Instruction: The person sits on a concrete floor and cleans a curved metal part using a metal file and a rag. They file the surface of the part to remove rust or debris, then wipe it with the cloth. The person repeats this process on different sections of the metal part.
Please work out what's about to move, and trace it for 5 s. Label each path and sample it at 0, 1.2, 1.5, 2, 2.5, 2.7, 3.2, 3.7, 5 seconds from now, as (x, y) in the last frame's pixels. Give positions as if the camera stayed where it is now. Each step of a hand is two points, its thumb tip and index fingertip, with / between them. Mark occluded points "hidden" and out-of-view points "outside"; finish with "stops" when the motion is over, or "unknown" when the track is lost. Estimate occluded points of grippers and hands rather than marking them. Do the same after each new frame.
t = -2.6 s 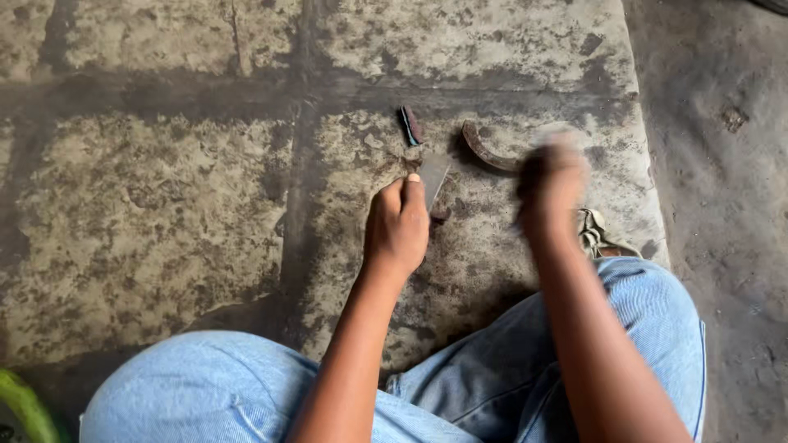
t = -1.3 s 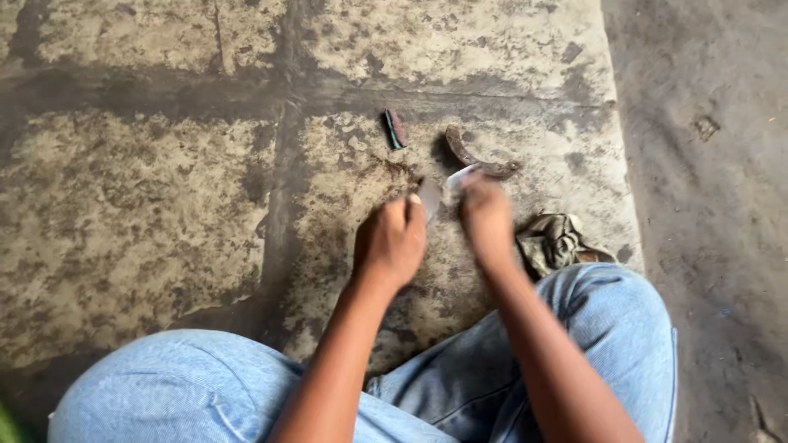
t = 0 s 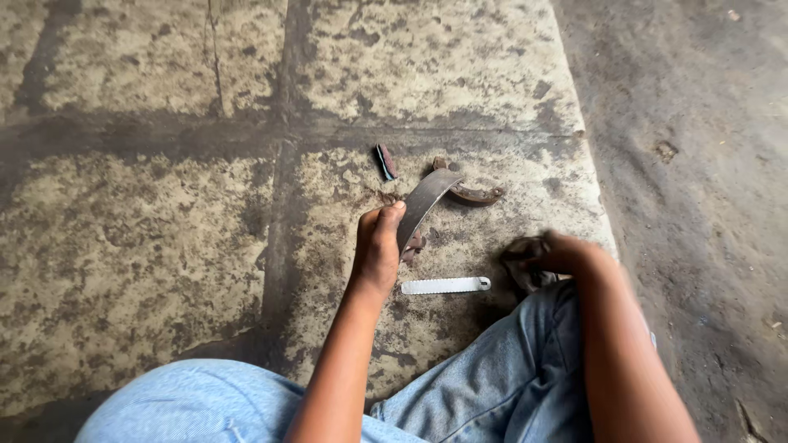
curved metal brake shoe: (421, 203) (413, 180) (412, 191) (428, 199) (436, 184) (440, 182) (460, 191) (481, 210) (483, 204)
dirty olive rag: (527, 260) (532, 246) (505, 224) (468, 256) (466, 277) (471, 274) (514, 283) (521, 248) (538, 221)
left hand: (397, 203)/(415, 227) (394, 176)/(416, 180) (402, 188)/(411, 191) (423, 199)/(428, 205) (421, 198)/(435, 197) (416, 199)/(434, 195) (471, 206)/(469, 195) (502, 231)/(477, 200) (477, 218)/(480, 238)
right hand: (526, 269)/(535, 247) (579, 179)/(559, 190) (520, 199)/(522, 200) (499, 200)/(488, 202) (435, 228)/(432, 225) (429, 232)/(434, 218) (477, 209)/(471, 199) (511, 194)/(486, 197) (503, 198)/(506, 189)

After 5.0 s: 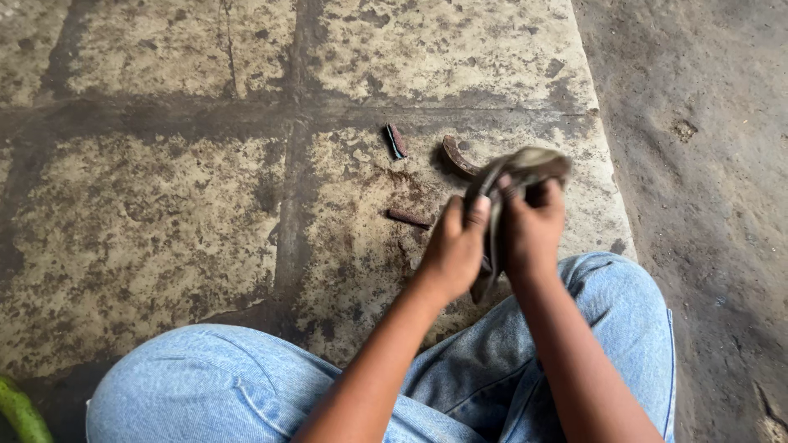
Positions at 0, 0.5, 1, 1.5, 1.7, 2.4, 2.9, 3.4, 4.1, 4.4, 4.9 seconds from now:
curved metal brake shoe: (483, 191) (439, 173) (439, 174) (450, 177) (448, 170) (454, 190) (419, 189) (419, 192) (487, 196) (473, 190) (437, 165)
dirty olive rag: (517, 185) (458, 229) (454, 231) (464, 238) (469, 255) (534, 199) (511, 184) (462, 222) (522, 203) (493, 196) (484, 220)
left hand: (476, 203)/(480, 224) (436, 184)/(439, 193) (434, 177)/(404, 172) (446, 181)/(426, 183) (442, 184)/(440, 198) (436, 176)/(457, 200) (396, 170)/(422, 192) (392, 181)/(423, 183) (483, 206)/(470, 211) (473, 203)/(463, 213) (423, 172)/(427, 198)
right hand: (502, 186)/(504, 177) (448, 225)/(449, 216) (443, 235)/(443, 228) (450, 227)/(451, 213) (450, 238)/(452, 226) (559, 176)/(554, 175) (556, 164)/(535, 159) (482, 188)/(482, 184) (554, 177)/(560, 178) (501, 182)/(515, 180) (526, 181)/(528, 175)

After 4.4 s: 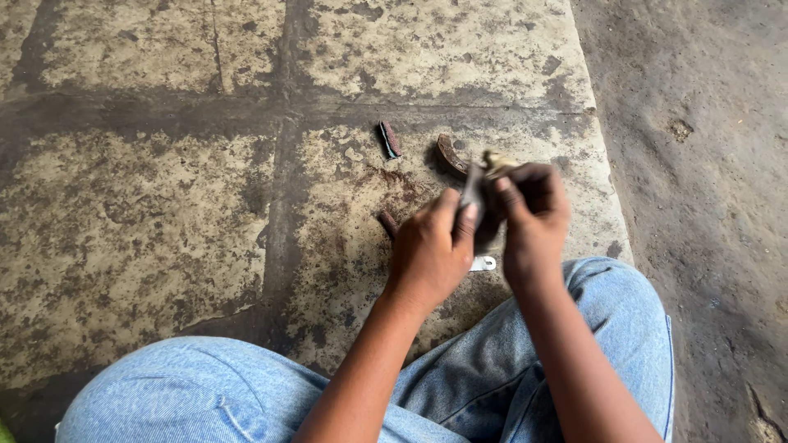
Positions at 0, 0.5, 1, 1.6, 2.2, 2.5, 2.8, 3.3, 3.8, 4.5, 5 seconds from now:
curved metal brake shoe: (472, 191) (434, 165) (465, 174) (433, 209) (478, 199) (448, 201) (442, 195) (450, 209) (418, 197) (427, 188) (437, 192)
dirty olive rag: (492, 197) (483, 221) (497, 233) (440, 228) (497, 237) (493, 230) (492, 238) (472, 243) (464, 252) (479, 248) (458, 231)
left hand: (471, 205)/(461, 214) (419, 173)/(424, 199) (449, 188)/(444, 202) (412, 189)/(426, 209) (455, 191)/(464, 214) (424, 180)/(451, 198) (411, 173)/(442, 191) (428, 192)/(433, 240) (399, 163)/(392, 216) (406, 156)/(416, 202) (439, 183)/(438, 202)
right hand: (500, 183)/(515, 180) (526, 181)/(528, 174) (545, 191)/(544, 185) (451, 207)/(440, 177) (527, 177)/(483, 181) (527, 171)/(495, 183) (520, 173)/(494, 189) (501, 197)/(490, 188) (473, 199)/(466, 200) (499, 191)/(489, 192) (486, 205)/(493, 189)

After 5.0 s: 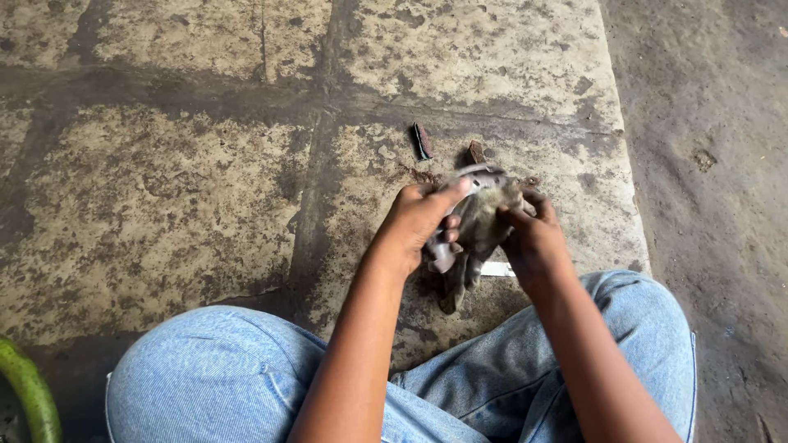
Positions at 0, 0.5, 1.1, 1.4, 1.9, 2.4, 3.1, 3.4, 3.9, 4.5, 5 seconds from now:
curved metal brake shoe: (465, 191) (462, 219) (426, 181) (459, 195) (388, 172) (456, 189) (451, 173) (486, 210) (443, 187) (454, 211) (453, 207)
dirty olive rag: (478, 231) (499, 220) (461, 256) (511, 210) (481, 284) (489, 184) (496, 235) (518, 180) (504, 281) (481, 205) (487, 203)
left hand: (469, 182)/(465, 201) (455, 189)/(462, 216) (409, 159)/(428, 163) (446, 174)/(463, 187) (369, 165)/(393, 179) (453, 190)/(471, 204) (437, 181)/(441, 194) (480, 206)/(470, 238) (437, 181)/(433, 210) (448, 199)/(436, 224) (447, 194)/(432, 219)
right hand: (508, 208)/(515, 193) (515, 194)/(528, 183) (480, 221)/(469, 212) (543, 186)/(543, 173) (484, 237)/(471, 231) (491, 195)/(499, 183) (523, 194)/(515, 187) (519, 180)/(526, 167) (506, 235)/(487, 234) (476, 205)/(476, 182) (509, 185)/(508, 166)

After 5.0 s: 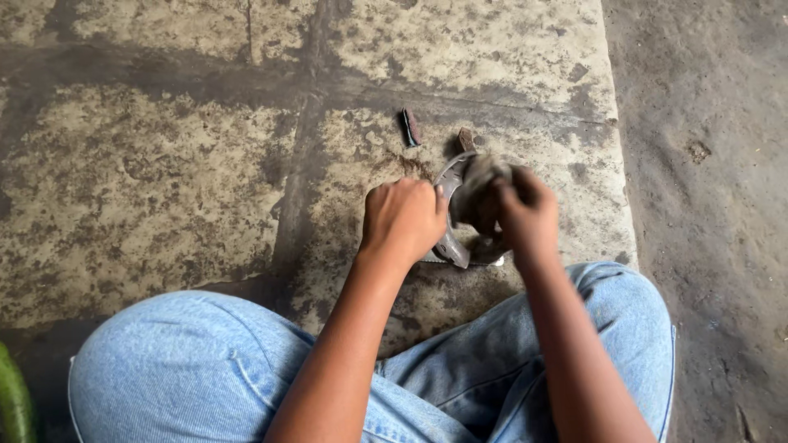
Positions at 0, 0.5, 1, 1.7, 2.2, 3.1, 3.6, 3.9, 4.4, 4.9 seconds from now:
curved metal brake shoe: (447, 203) (436, 184) (433, 185) (432, 183) (437, 176) (432, 170) (474, 227) (496, 221) (467, 213) (476, 210)
dirty olive rag: (481, 199) (506, 168) (488, 189) (465, 246) (470, 257) (448, 253) (474, 245) (510, 202) (487, 196) (500, 188)
left hand: (440, 190)/(426, 214) (428, 180)/(422, 210) (426, 177)/(416, 203) (427, 178)/(419, 200) (436, 173)/(413, 147) (422, 161)/(417, 152) (466, 209)/(457, 191) (487, 219)/(484, 197) (460, 192)/(456, 170) (464, 198)/(462, 181)
right hand: (503, 181)/(503, 162) (528, 177)/(528, 161) (524, 178)/(514, 188) (472, 212)/(458, 200) (459, 225)/(445, 209) (447, 229)/(434, 215) (491, 196)/(470, 205) (526, 180)/(509, 177) (495, 180)/(483, 175) (511, 175)/(504, 174)

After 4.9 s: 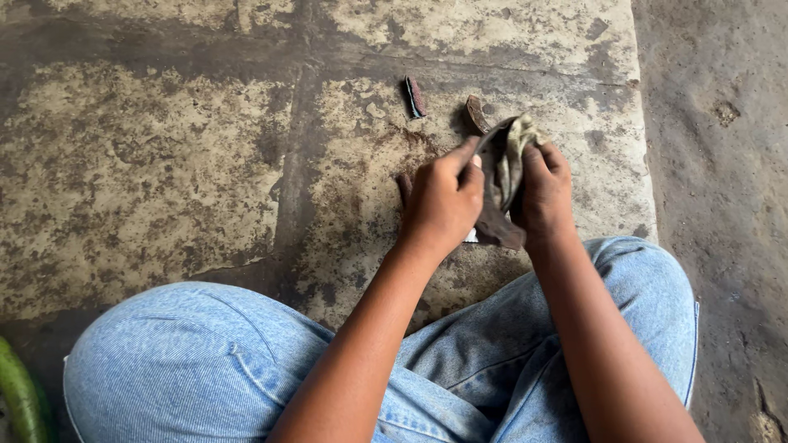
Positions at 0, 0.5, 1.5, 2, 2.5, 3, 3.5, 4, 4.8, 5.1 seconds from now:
curved metal brake shoe: (488, 182) (460, 201) (475, 193) (475, 184) (479, 190) (474, 181) (455, 184) (454, 191) (461, 174) (443, 162)
dirty olive rag: (513, 158) (483, 142) (510, 167) (554, 164) (488, 183) (490, 193) (471, 213) (467, 185) (474, 177) (452, 207)
left hand: (475, 168)/(473, 150) (458, 170)/(460, 165) (474, 167)/(477, 178) (466, 172)/(470, 179) (468, 166)/(470, 177) (458, 173)/(459, 171) (448, 156)/(441, 141) (447, 162)/(441, 161) (451, 149)/(449, 149) (431, 150)/(430, 161)
right hand: (525, 143)/(518, 143) (503, 161)/(502, 129) (537, 148)/(538, 150) (599, 152)/(562, 136) (501, 155)/(487, 159) (491, 167)/(479, 172) (468, 169)/(455, 176) (471, 167)/(457, 174) (478, 147)/(462, 156) (461, 147)/(444, 167)

